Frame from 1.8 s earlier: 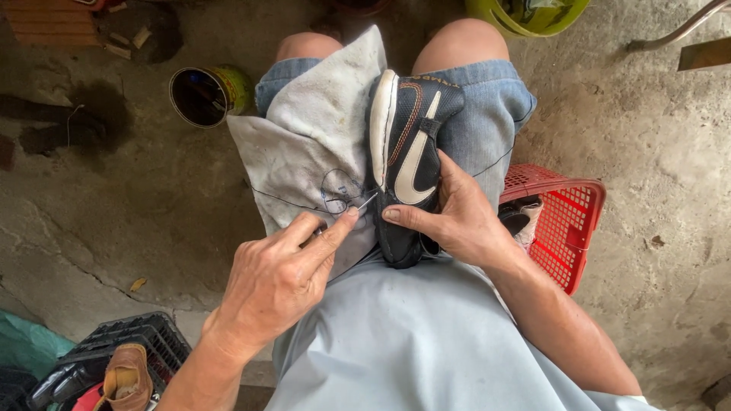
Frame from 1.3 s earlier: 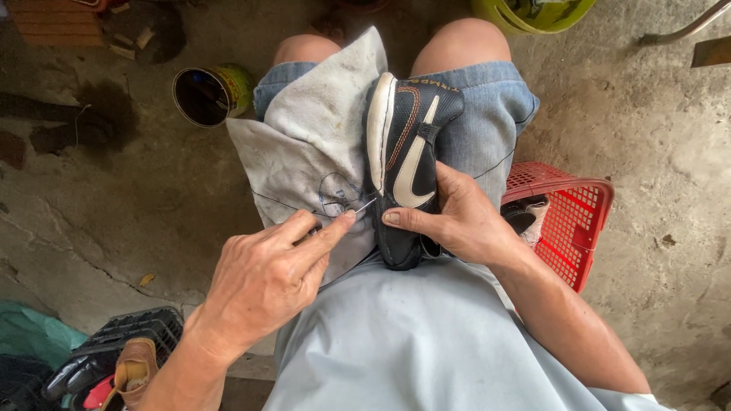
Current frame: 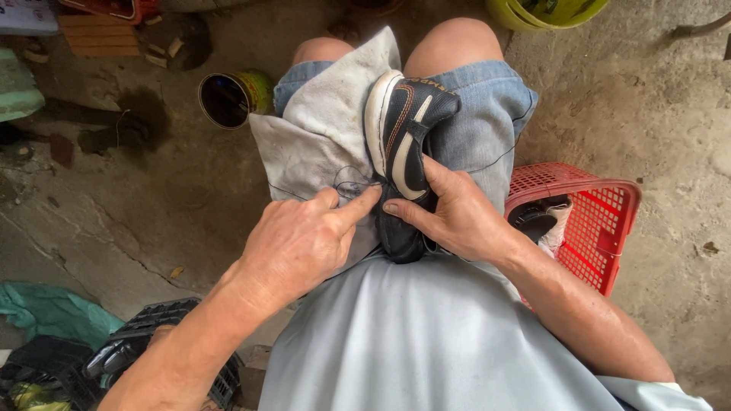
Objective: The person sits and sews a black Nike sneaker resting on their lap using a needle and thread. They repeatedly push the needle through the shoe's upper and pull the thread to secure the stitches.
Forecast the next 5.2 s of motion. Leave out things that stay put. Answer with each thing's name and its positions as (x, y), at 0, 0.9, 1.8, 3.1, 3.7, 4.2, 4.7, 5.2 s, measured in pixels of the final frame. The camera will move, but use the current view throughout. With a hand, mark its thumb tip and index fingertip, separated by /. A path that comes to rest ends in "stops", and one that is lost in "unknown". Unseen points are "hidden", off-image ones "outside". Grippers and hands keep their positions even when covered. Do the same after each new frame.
black Nike sneaker: (405, 163) (392, 180) (392, 180) (402, 176) (395, 184) (403, 174) (362, 211) (362, 211)
stitching awl needle: (361, 199) (346, 206) (349, 209) (360, 194) (300, 208) (333, 217) (290, 235) (304, 246)
black sewing thread: (346, 185) (346, 185) (346, 185) (342, 173) (340, 197) (347, 186) (328, 195) (305, 217)
left hand: (344, 221)/(374, 186) (333, 220)/(355, 205) (334, 222)/(349, 208) (360, 201)/(348, 203) (341, 230)/(285, 225) (391, 244)/(338, 208) (331, 234)/(313, 239) (343, 252)/(324, 254)
right hand: (387, 204)/(391, 179) (591, 113)/(597, 101) (429, 174)/(414, 161) (436, 188)/(422, 185) (419, 184)/(401, 173) (431, 192)/(440, 183) (473, 183)/(474, 163) (336, 239)/(322, 229)

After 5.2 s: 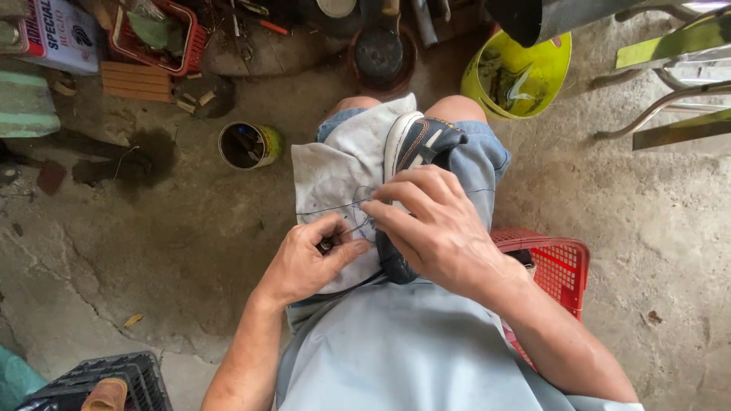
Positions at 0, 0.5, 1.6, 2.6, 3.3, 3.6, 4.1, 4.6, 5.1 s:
black Nike sneaker: (413, 171) (413, 171) (413, 171) (418, 172) (413, 180) (411, 185) (438, 204) (433, 210) (410, 199)
stitching awl needle: (333, 241) (328, 235) (287, 261) (382, 224) (354, 229) (345, 232) (361, 215) (393, 229) (386, 229)
black sewing thread: (345, 209) (358, 207) (340, 211) (550, 142) (315, 209) (312, 209) (384, 198) (330, 212) (342, 210)
left hand: (368, 246)/(349, 251) (373, 238)/(357, 199) (318, 239)/(306, 269) (405, 236)/(369, 214) (372, 213)/(370, 203) (370, 210)/(366, 200) (383, 184)/(382, 170) (393, 216)/(398, 209) (204, 269)/(197, 283)
right hand: (378, 216)/(366, 210) (377, 206)/(371, 202) (411, 218)/(424, 175) (643, 84)/(632, 103) (381, 216)/(421, 148) (395, 221)/(436, 151) (454, 199)/(474, 146) (453, 202)/(469, 151) (428, 196)/(434, 174)

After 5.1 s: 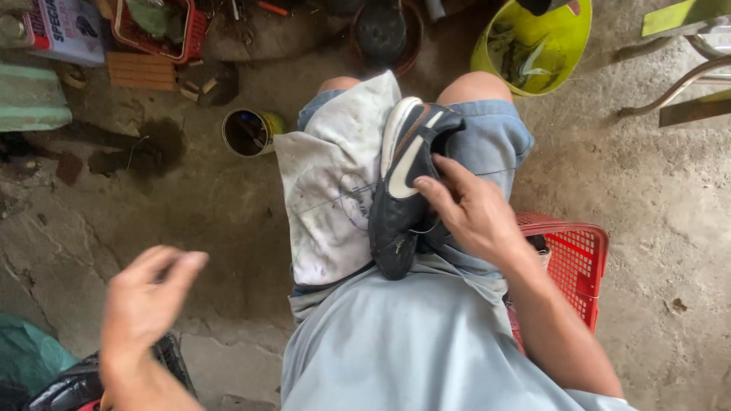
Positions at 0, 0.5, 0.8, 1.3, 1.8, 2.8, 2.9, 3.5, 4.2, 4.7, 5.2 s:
black Nike sneaker: (405, 185) (398, 181) (405, 173) (409, 172) (412, 163) (482, 202) (491, 209) (495, 215) (492, 219) (474, 225) (468, 220)
stitching awl needle: (378, 217) (371, 217) (367, 217) (375, 224) (381, 220) hidden hidden (413, 245) (408, 244) (388, 244) (390, 251)
black sewing thread: (343, 196) (333, 198) (311, 200) (316, 199) (320, 207) (334, 210) stops
left hand: (199, 257)/(195, 271) (304, 221)/(291, 200) (402, 219)/(360, 156) (399, 221)/(368, 232) (397, 203)/(369, 233) (438, 266)/(408, 278) (438, 260)/(416, 250) (442, 247)/(439, 219) (437, 245)/(436, 216) (431, 239)/(423, 208) (435, 247)/(419, 211)
right hand: (422, 182)/(431, 158) (440, 181)/(477, 203) (475, 188)/(500, 209) (564, 121)/(544, 143) (539, 125)/(532, 146) (458, 228)/(466, 215) (480, 225)/(485, 214) (478, 219)/(488, 211) (491, 225)/(484, 219) (503, 209)/(480, 221) (480, 221)/(473, 223)

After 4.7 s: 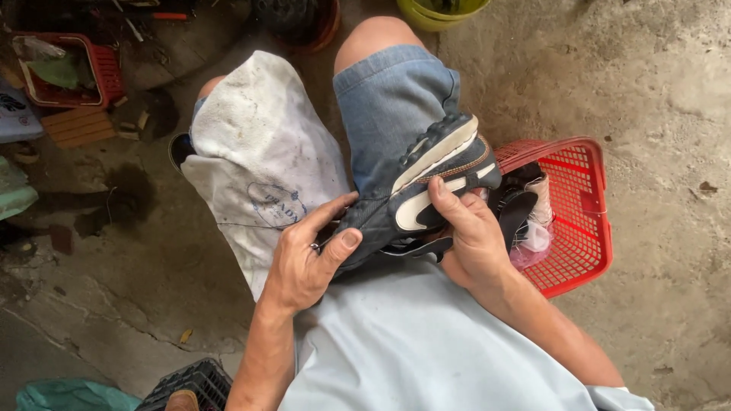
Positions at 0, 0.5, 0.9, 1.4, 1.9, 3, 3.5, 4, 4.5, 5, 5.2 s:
black Nike sneaker: (417, 192) (403, 189) (401, 189) (407, 196) (344, 162) (308, 158) (308, 152) (306, 152) (312, 149) (322, 141) (322, 140)
stitching awl needle: (320, 244) (318, 253) (317, 256) (323, 258) hidden (261, 227) (296, 207) (296, 211) (307, 202) (315, 192) (317, 190)
left hand: (359, 228)/(355, 191) (361, 238)/(346, 198) (356, 237)/(345, 200) (360, 242)/(354, 204) (348, 243)/(314, 199) (265, 240)/(263, 222) (287, 247)/(281, 215) (277, 251)/(283, 222) (285, 252)/(301, 206) (293, 238)/(309, 194) (297, 236)/(311, 193)
right hand: (431, 169)/(412, 189) (406, 192)/(404, 195) (389, 220)/(403, 193) (390, 212)/(400, 200) (339, 188)/(346, 152) (325, 198)/(338, 135) (327, 197)/(342, 140) (327, 196)/(342, 141) (328, 199)/(324, 170) (339, 194)/(337, 184) (337, 191)/(343, 187)

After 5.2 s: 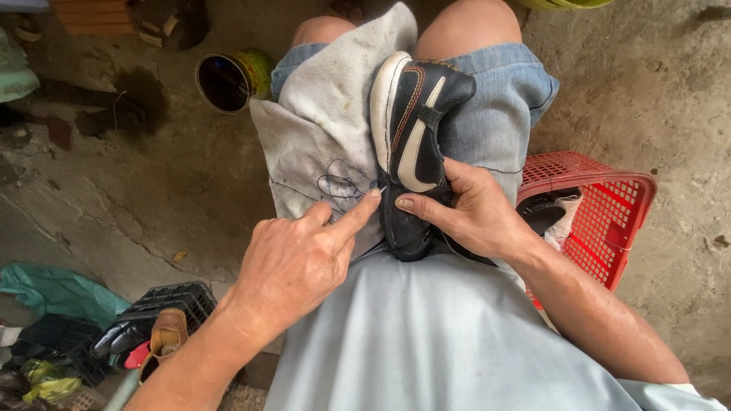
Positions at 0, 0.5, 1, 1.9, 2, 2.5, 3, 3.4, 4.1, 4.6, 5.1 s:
black Nike sneaker: (413, 153) (412, 154) (411, 163) (377, 221) (377, 221) (390, 208) (397, 202) (402, 190) (406, 184) (406, 186) (409, 179)
stitching awl needle: (379, 192) (379, 191) (363, 201) (331, 218) (336, 218) (349, 217) (351, 214) (358, 204) (361, 204) (364, 201) (344, 200)
black sewing thread: (336, 185) (336, 185) (336, 185) (336, 185) (316, 198) (333, 173) (332, 168) (337, 160) (338, 163) (340, 167) (340, 175)
left hand: (347, 236)/(373, 194) (356, 228)/(383, 188) (360, 218)/(385, 181) (316, 231)/(328, 218) (325, 234)/(336, 221) (335, 232)/(349, 217) (338, 227)/(356, 211) (341, 214)/(362, 201) (341, 217)/(359, 204) (363, 214)/(347, 217) (368, 210)/(316, 210)
right hand: (403, 201)/(409, 197) (402, 200)/(408, 190) (400, 203)/(405, 183) (461, 230)/(459, 228) (480, 252)/(477, 255) (450, 185)/(434, 169) (429, 200)/(414, 196) (419, 196)/(412, 193) (435, 198)/(419, 186) (437, 199)/(414, 159) (431, 195)/(415, 165)

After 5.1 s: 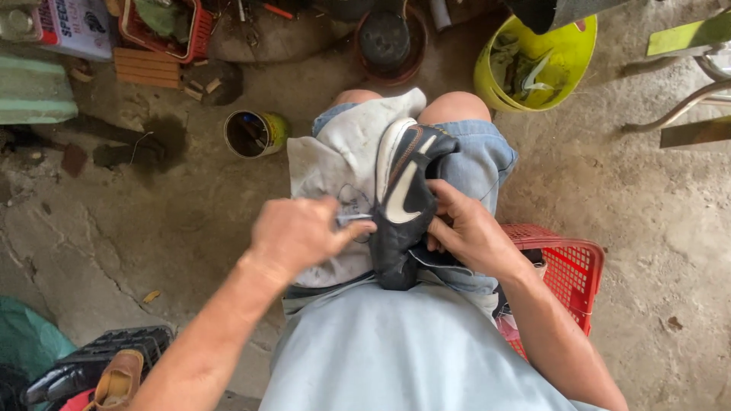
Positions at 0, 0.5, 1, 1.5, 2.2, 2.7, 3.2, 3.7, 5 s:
black Nike sneaker: (405, 200) (402, 198) (399, 205) (399, 210) (394, 209) (400, 203) (405, 196) (408, 192) (501, 237)
stitching awl needle: (351, 217) (328, 219) (315, 251) (341, 234) (338, 232) (245, 271) (361, 232) (369, 233) (422, 268)
black sewing thread: (346, 203) (340, 216) (341, 210) (340, 204) (341, 204) (313, 234) (342, 196) (351, 190) (343, 240)
left hand: (370, 223)/(324, 225) (363, 249)/(320, 221) (352, 246)/(337, 243) (369, 221)/(374, 221) (368, 224)/(356, 241) (283, 257)/(277, 273) (390, 240)/(357, 216) (395, 241)/(360, 209) (440, 239)/(449, 246)
right hand: (421, 218)/(410, 194) (446, 212)/(432, 192) (395, 200)/(422, 188) (393, 198)/(426, 187) (373, 200)/(426, 193) (387, 204)/(432, 189) (511, 227)/(496, 230) (594, 130)/(597, 136) (495, 246)/(494, 228)

